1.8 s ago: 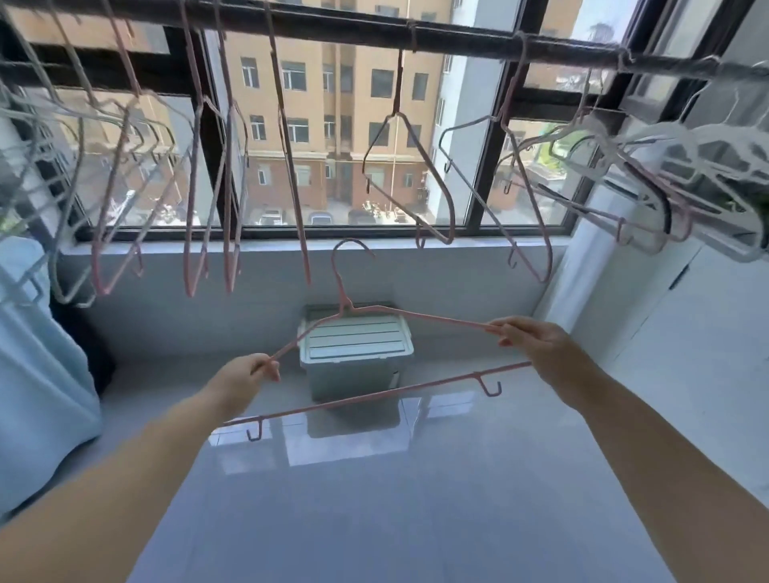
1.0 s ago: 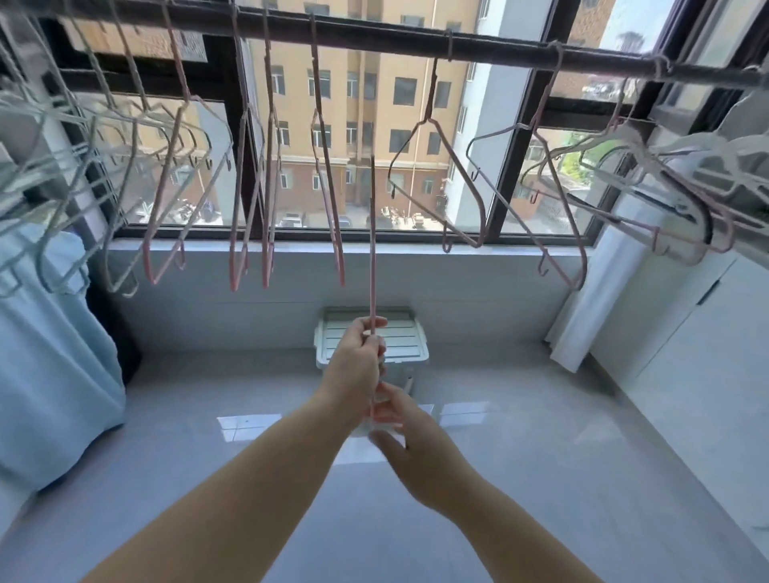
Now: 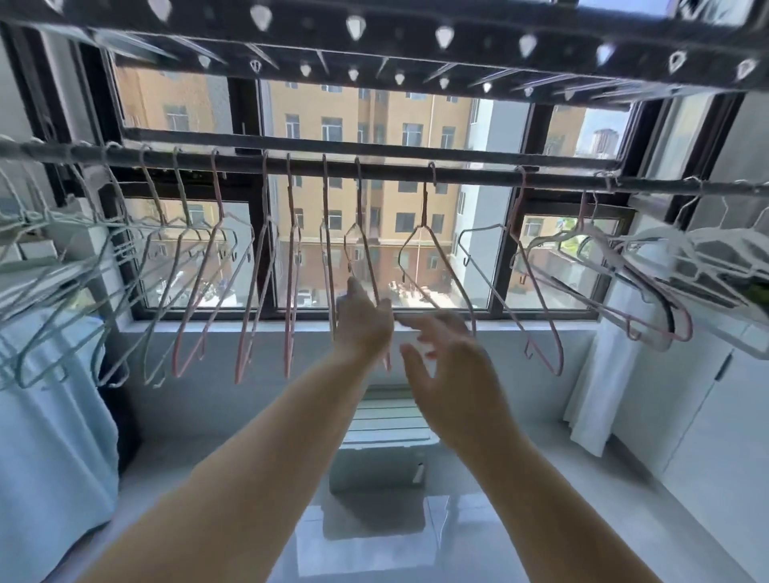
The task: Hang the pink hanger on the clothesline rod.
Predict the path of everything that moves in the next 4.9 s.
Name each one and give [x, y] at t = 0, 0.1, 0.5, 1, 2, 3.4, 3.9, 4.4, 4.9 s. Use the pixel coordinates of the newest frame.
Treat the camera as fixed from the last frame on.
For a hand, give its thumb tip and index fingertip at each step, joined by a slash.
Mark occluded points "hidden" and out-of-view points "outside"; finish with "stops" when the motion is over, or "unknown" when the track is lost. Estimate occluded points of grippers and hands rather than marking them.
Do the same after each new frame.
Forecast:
pink wire hanger: [430, 270] [430, 270] [425, 271] [423, 295] [383, 433] [417, 271] [413, 276] [417, 292] [417, 292]
pink wire hanger: [511, 282] [511, 282] [511, 282] [511, 282] [511, 282] [511, 282] [540, 277] [498, 279] [450, 277]
left hand: [385, 297]/[368, 282] [404, 287]/[380, 243] [461, 299]/[458, 279] [475, 324]/[430, 301] [339, 463]/[359, 464] [424, 305]/[432, 287] [442, 338]/[436, 312] [548, 361]/[511, 311] [501, 356]/[493, 332]
right hand: [405, 338]/[398, 309] [452, 296]/[459, 258] [446, 304]/[429, 310] [455, 245]/[437, 268] [494, 484]/[495, 469] [418, 356]/[427, 311] [555, 314]/[574, 279] [517, 307]/[500, 296] [472, 314]/[459, 301]

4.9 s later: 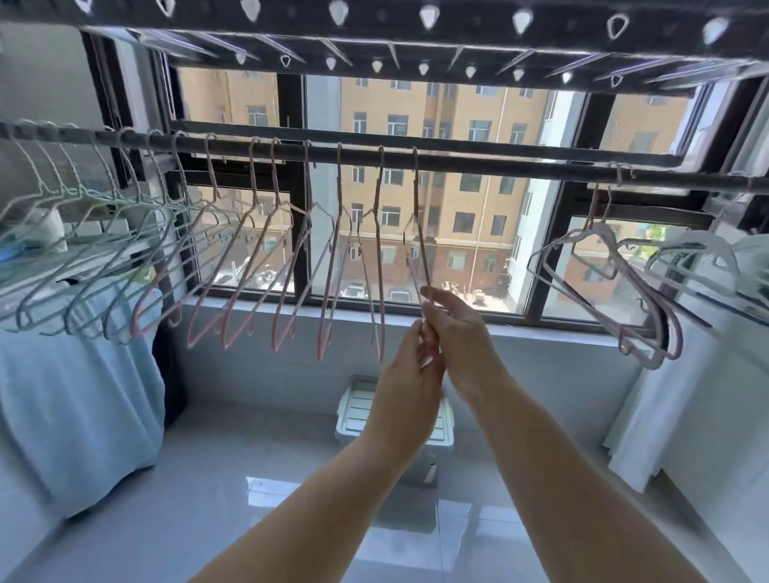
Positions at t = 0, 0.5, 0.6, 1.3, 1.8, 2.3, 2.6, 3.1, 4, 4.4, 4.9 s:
pink wire hanger: [419, 267] [407, 280] stops
pink wire hanger: [603, 288] [603, 288] [603, 288] [612, 280] [592, 263] [533, 243] [508, 264] [467, 379] [478, 350] [475, 266] [453, 256]
left hand: [438, 348]/[438, 323] [455, 369]/[429, 301] [488, 377]/[475, 303] [628, 376]/[607, 325] [636, 330]/[586, 284] [566, 321]/[540, 278] [532, 326]/[518, 286] [399, 358]/[376, 320] [475, 402]/[498, 386] [489, 298]/[507, 284] [464, 288]/[481, 282]
right hand: [421, 303]/[413, 289] [458, 332]/[455, 328] [509, 340]/[514, 317] [658, 318]/[661, 316] [620, 289]/[603, 277] [552, 249]/[543, 243] [526, 271]/[515, 268] [610, 404]/[586, 407] [463, 498]/[456, 461] [495, 367]/[482, 356] [464, 341]/[455, 327]

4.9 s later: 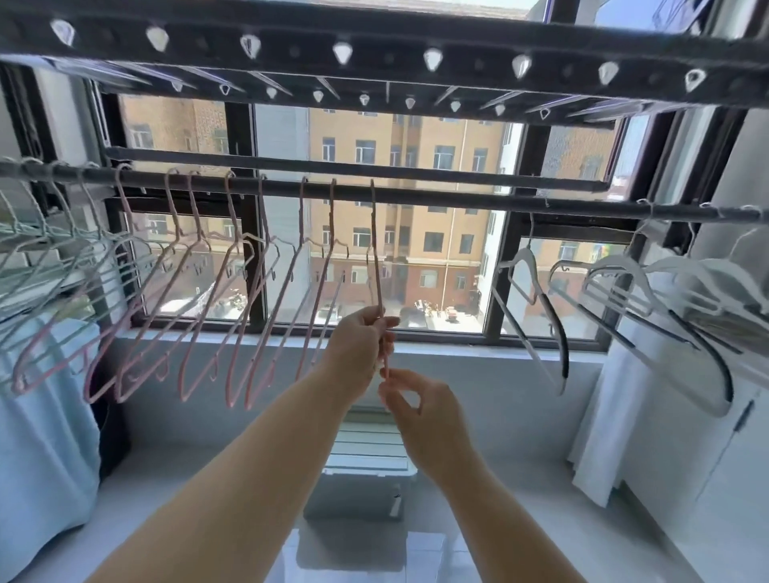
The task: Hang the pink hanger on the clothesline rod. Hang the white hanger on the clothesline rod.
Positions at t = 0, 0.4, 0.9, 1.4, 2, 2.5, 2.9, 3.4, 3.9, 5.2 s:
pink wire hanger: [376, 288] [367, 311] stops
white hanger with black grips: [531, 313] [535, 313] [537, 285] [470, 384] [474, 466] [457, 347] [439, 283] [406, 305] [394, 300] [394, 300]
white hanger with black grips: [643, 327] [643, 327] [643, 327] [643, 327] [643, 327] [643, 327] [643, 327] [643, 327] [647, 324] [524, 295]
left hand: [384, 323]/[401, 316] [496, 334]/[495, 302] [555, 307]/[535, 279] [422, 404]/[380, 377] [381, 495]/[397, 518] [450, 405]/[470, 414] [436, 308]/[460, 319] [412, 319]/[426, 330] [603, 371]/[589, 313] [574, 331]/[581, 316]
right hand: [380, 382]/[374, 365] [550, 331]/[556, 320] [528, 308]/[515, 302] [563, 377]/[552, 390] [592, 417]/[603, 419] [469, 530]/[458, 446] [447, 383]/[437, 353] [421, 400]/[416, 359] [732, 355]/[743, 329] [559, 359]/[539, 332]

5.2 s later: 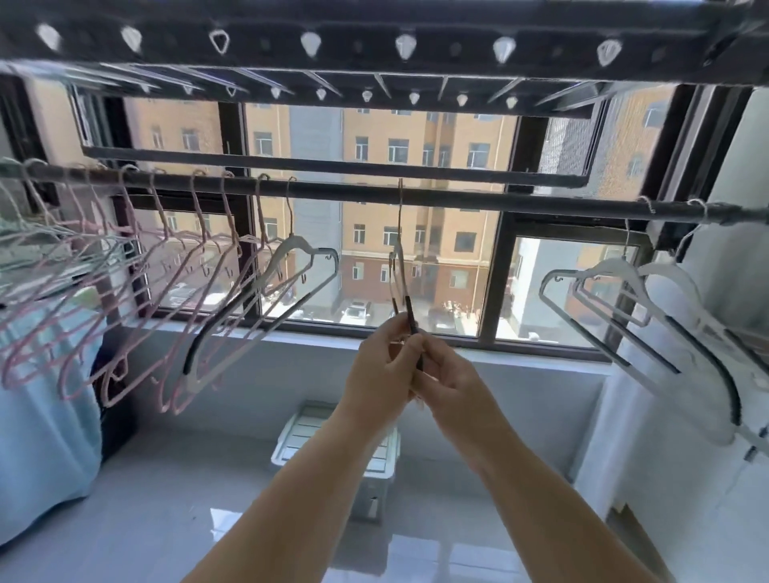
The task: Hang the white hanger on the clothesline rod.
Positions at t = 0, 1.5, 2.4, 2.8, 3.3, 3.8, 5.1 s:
white hanger with black grips: [402, 295] [389, 316] stops
white hanger with black grips: [637, 343] [589, 358] [455, 486] [453, 429] [582, 359] [627, 309] [602, 337]
white hanger with black grips: [703, 343] [703, 343] [703, 343] [703, 343] [703, 343] [703, 343] [709, 315]
left hand: [419, 335]/[433, 320] [553, 357]/[520, 323] [405, 468]/[412, 484] [452, 457]/[454, 437] [651, 413]/[645, 377] [708, 356]/[721, 344] outside
right hand: [401, 366]/[391, 335] [655, 371]/[628, 356] [548, 495]/[535, 463] [448, 578]/[446, 515] [656, 463]/[633, 432] [713, 363]/[671, 339] outside/[754, 355]

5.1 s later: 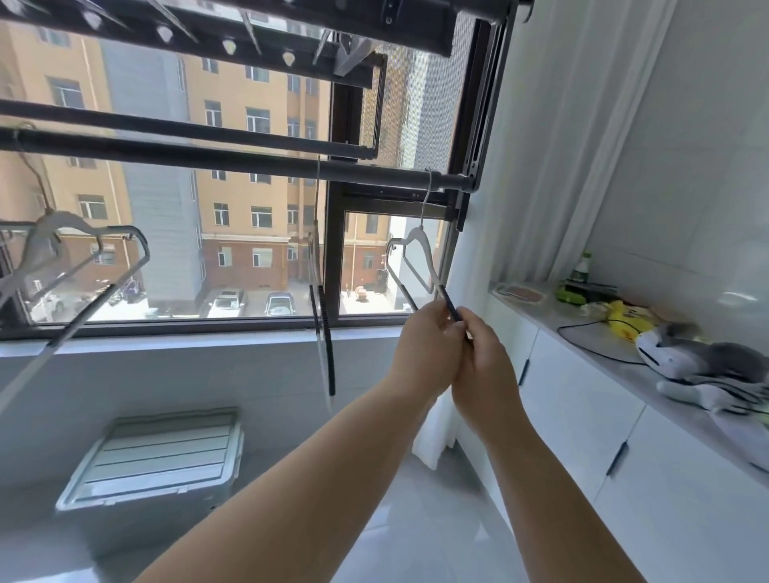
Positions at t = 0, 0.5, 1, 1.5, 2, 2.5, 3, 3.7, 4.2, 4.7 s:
white hanger with black grips: [60, 288] [60, 288] [60, 288] [60, 288] [60, 288] [60, 288] [60, 288] [60, 288] [34, 288] [98, 275]
white hanger with black grips: [320, 307] [324, 285] [363, 279] [384, 278] [381, 291] [77, 307] [77, 307] [314, 288] [346, 288] [376, 299]
white hanger with black grips: [421, 274] [434, 298] stops
left hand: [461, 326]/[471, 321] [340, 296]/[316, 274] [398, 317]/[393, 301] [423, 318]/[412, 303] [356, 319]/[331, 263] outside [28, 381]/outside [66, 364]/[10, 297] [58, 362]/[11, 301] [93, 369]/[99, 306]
right hand: [450, 328]/[443, 307] [321, 352]/[343, 310] [398, 335]/[380, 320] [422, 334]/[405, 315] [411, 341]/[441, 305] [71, 402]/[99, 335] [410, 333]/[431, 291] [390, 308]/[381, 311] [379, 304]/[382, 314] [199, 323]/[214, 293]

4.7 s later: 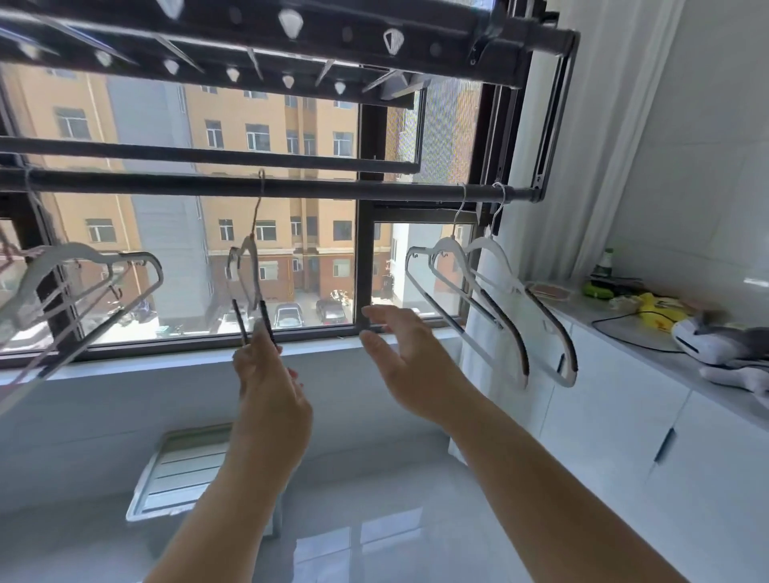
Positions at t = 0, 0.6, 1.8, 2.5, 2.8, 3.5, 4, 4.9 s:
white hanger with black grips: [66, 301] [66, 301] [66, 301] [58, 329] [199, 307] [347, 296] [357, 305] [250, 335]
white hanger with black grips: [250, 295] [395, 287] [417, 304] stops
left hand: [275, 372]/[268, 320] [456, 354]/[418, 303] [39, 382]/outside outside [115, 429]/[114, 387] [362, 391]/[363, 354] [392, 417]/[399, 366] outside
right hand: [362, 329]/[359, 304] [429, 310]/[406, 312] [209, 385]/[212, 342] outside [89, 406]/[89, 377] [352, 361]/[346, 361] [388, 379]/[372, 367] outside

